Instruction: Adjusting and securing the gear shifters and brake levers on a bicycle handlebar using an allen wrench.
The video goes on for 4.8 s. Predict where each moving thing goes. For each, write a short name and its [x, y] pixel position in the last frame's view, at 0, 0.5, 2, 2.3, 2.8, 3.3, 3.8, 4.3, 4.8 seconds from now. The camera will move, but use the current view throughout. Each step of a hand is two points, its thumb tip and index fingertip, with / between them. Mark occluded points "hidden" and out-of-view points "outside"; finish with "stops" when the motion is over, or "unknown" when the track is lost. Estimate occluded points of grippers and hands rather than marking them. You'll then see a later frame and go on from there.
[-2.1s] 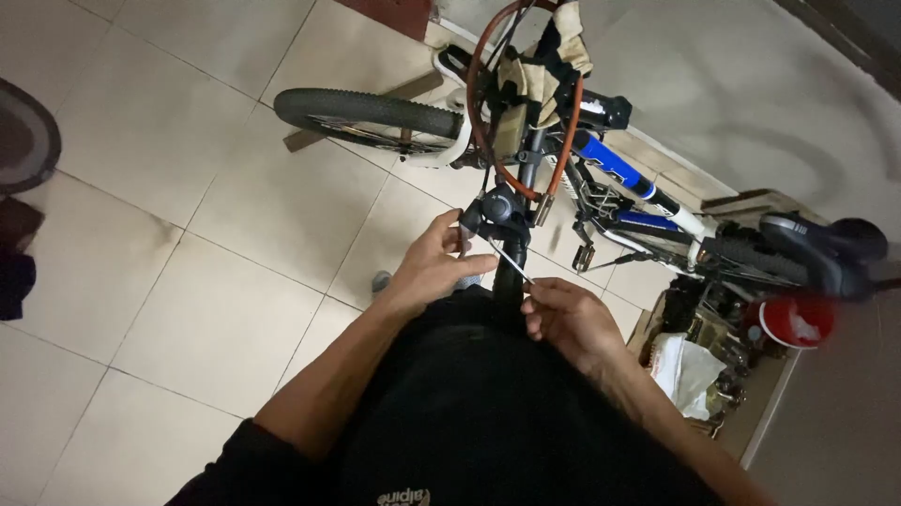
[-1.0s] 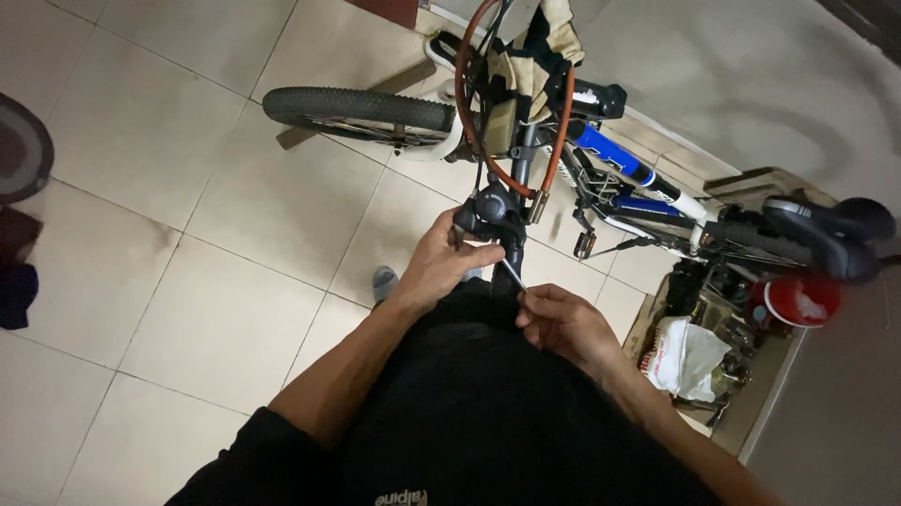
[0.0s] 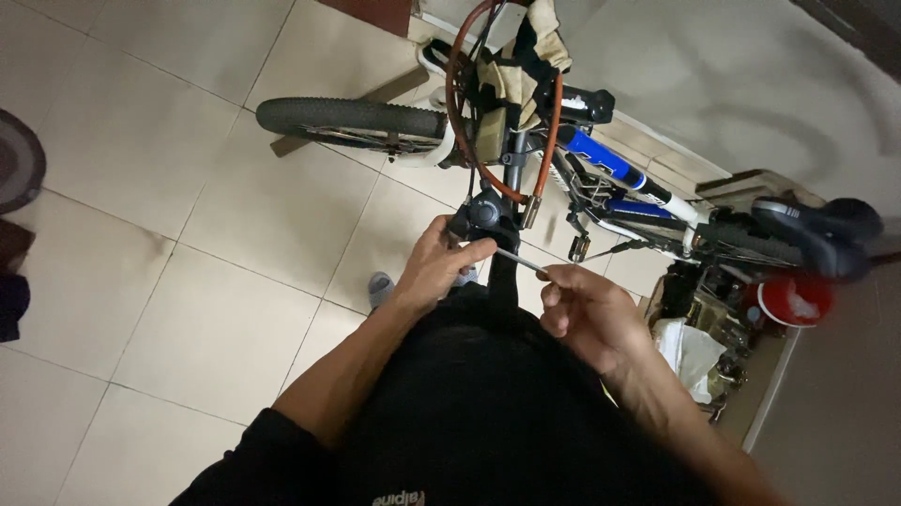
silver allen wrench: [518, 260] [510, 264] [476, 245] [475, 246] [482, 244] [493, 265] [489, 249] [493, 263] [492, 263]
left hand: [498, 243]/[472, 223] [492, 243]/[474, 222] [478, 245]/[483, 236] [474, 247]/[481, 236] [478, 243]/[487, 240] [488, 257]/[494, 253] [472, 243]/[480, 249] [488, 246]/[496, 256] [478, 244]/[484, 262]
right hand: [558, 272]/[544, 272] [540, 280]/[528, 283] [465, 286]/[461, 290] [505, 286]/[496, 284] [512, 283]/[517, 278] [507, 278]/[509, 265] stops

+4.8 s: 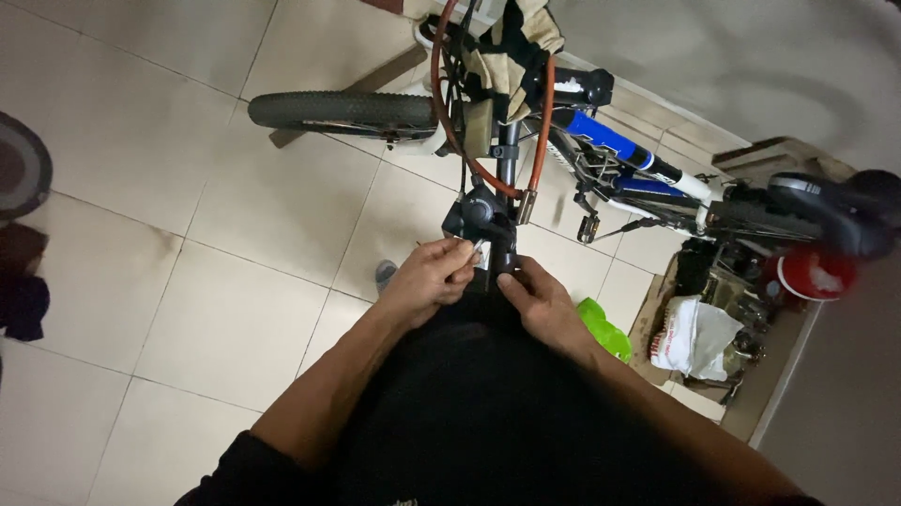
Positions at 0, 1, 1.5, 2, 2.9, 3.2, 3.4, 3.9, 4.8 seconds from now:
left hand: [471, 242]/[478, 260] [477, 230]/[479, 255] [482, 227]/[477, 250] [485, 244]/[478, 267] [485, 240]/[462, 256] [490, 249]/[455, 255] [490, 248]/[457, 259] [483, 243]/[489, 273] [492, 279]/[502, 277]
right hand: [504, 278]/[501, 266] [502, 278]/[500, 265] [505, 277]/[502, 265] [503, 276]/[497, 268] [500, 273]/[489, 263] [496, 267]/[478, 268] [498, 270]/[480, 269] [496, 260]/[482, 265] [493, 247]/[488, 254]

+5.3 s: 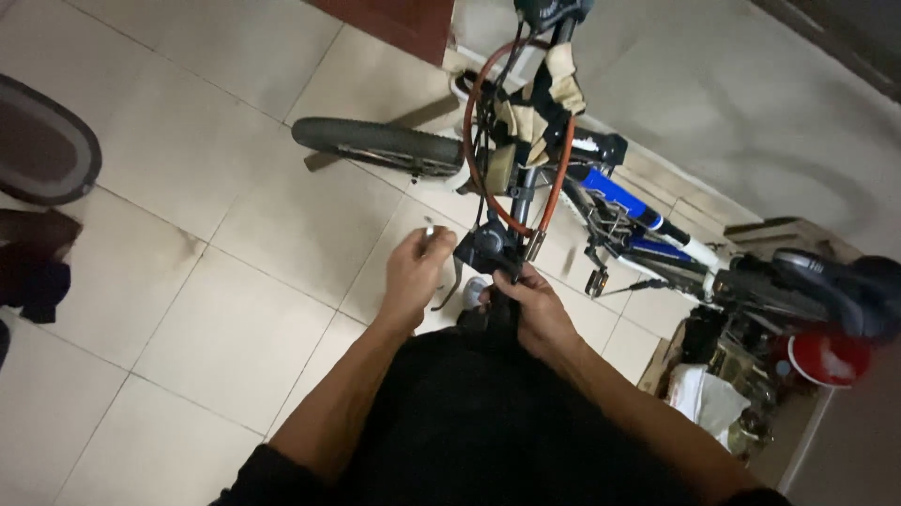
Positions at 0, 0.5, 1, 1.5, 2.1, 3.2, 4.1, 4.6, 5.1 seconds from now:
silver allen wrench: [428, 236] [464, 237] [461, 232] [452, 239] [477, 281] hidden hidden hidden [485, 290]
left hand: [455, 235]/[450, 241] [471, 250]/[476, 249] [482, 261]/[479, 257] [471, 251]/[471, 243] [474, 286]/[476, 289] [477, 265]/[487, 268] [478, 271]/[488, 272] [483, 270]/[480, 275] [492, 270]/[474, 284]
right hand: [494, 273]/[496, 269] [483, 281]/[482, 263] [477, 289]/[480, 268] [478, 281]/[489, 263] [480, 311]/[495, 273] [481, 309]/[497, 281] [477, 315]/[493, 291] [484, 306]/[490, 286] [487, 302]/[484, 290]

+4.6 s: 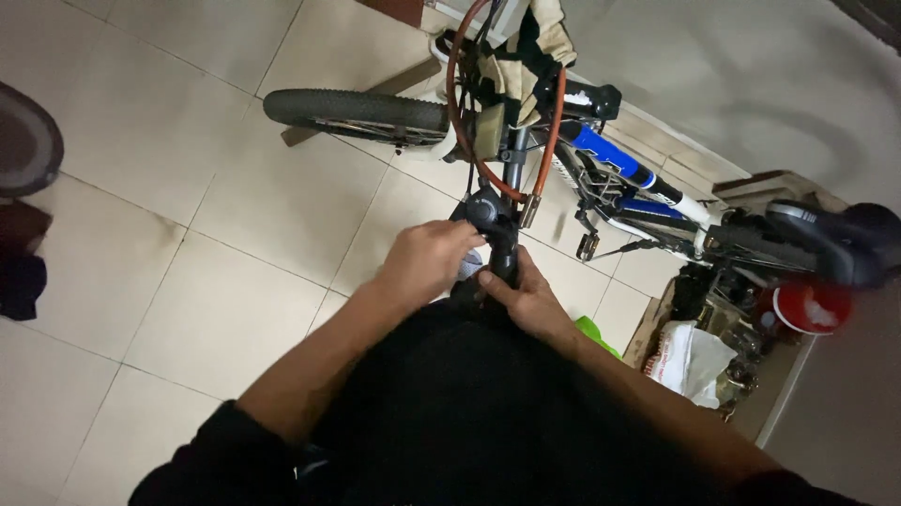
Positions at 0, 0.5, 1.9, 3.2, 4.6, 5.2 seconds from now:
silver allen wrench: hidden [479, 260] [499, 281] [444, 247] [439, 222] [442, 222]
left hand: [477, 240]/[473, 246] [486, 239]/[468, 255] [512, 257]/[502, 279] [452, 239]/[458, 227] [471, 227]/[468, 226] [469, 223]/[455, 216]
right hand: [479, 277]/[484, 256] [482, 272]/[478, 261] [495, 348]/[526, 239] [531, 298]/[543, 242] [520, 234]/[506, 243] [513, 233]/[499, 238]

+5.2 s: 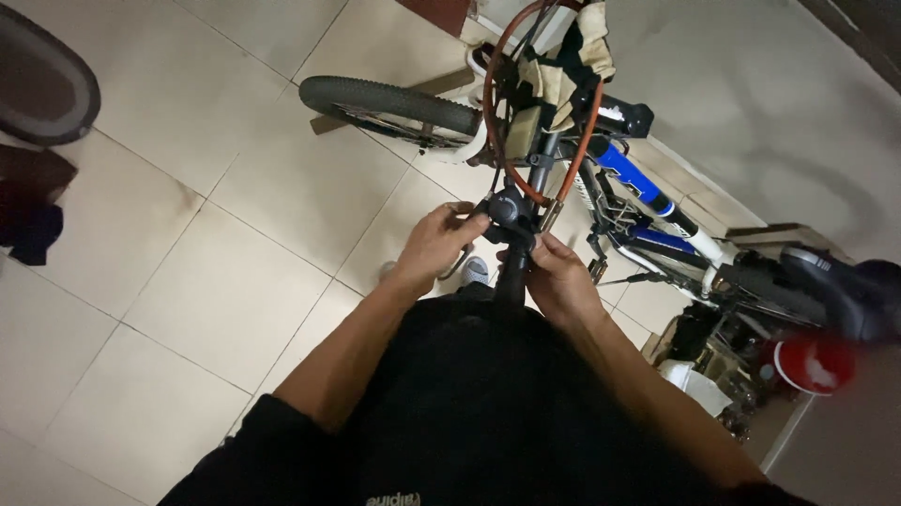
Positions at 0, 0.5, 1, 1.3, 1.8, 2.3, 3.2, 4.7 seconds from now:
silver allen wrench: [462, 216] [451, 234] [483, 243] [443, 236] [478, 251] [465, 236] [445, 230] [444, 212]
blue and white bicycle: [586, 149] [579, 148] [585, 147] [585, 149] [599, 148] [589, 149] [584, 145] [585, 121]
left hand: [489, 219]/[474, 213] [466, 222]/[480, 246] [483, 220]/[498, 229] [484, 238]/[463, 243] [507, 261]/[497, 251] [499, 251]/[495, 241] [481, 193]/[483, 204] [488, 167]/[482, 197]
right hand: [531, 233]/[517, 237] [544, 243]/[544, 244] [493, 290]/[506, 260] [509, 296]/[519, 269] [541, 299]/[543, 273] [522, 288]/[532, 268] [487, 260]/[505, 249] [482, 247]/[495, 246]

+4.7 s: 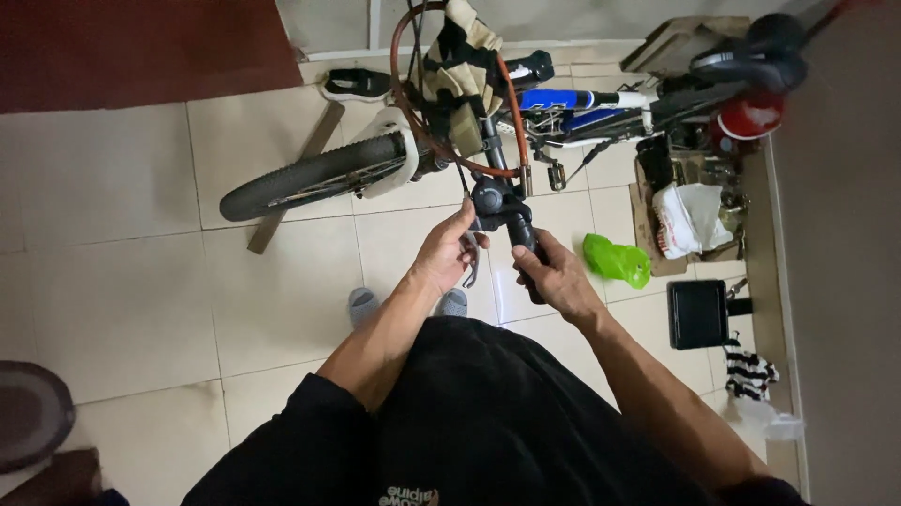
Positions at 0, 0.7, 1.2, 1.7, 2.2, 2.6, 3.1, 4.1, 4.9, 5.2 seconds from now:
silver allen wrench: [466, 247] hidden hidden [500, 267] [492, 253] [551, 254] [571, 243] [579, 228] [578, 226] [567, 240]
left hand: [473, 190]/[481, 213] [477, 201]/[497, 216] [504, 201]/[518, 222] [504, 201]/[512, 222] [501, 194]/[513, 214] [539, 240]/[519, 225] [569, 239]/[526, 226] [569, 229]/[527, 223] stops
right hand: [515, 248]/[517, 239] [535, 244]/[545, 230] [552, 250]/[575, 229] [497, 290]/[500, 273] [503, 276]/[497, 272] [575, 283]/[563, 269] [593, 255]/[588, 252] [612, 248]/[600, 242] [609, 241]/[604, 239] [594, 266]/[592, 260]

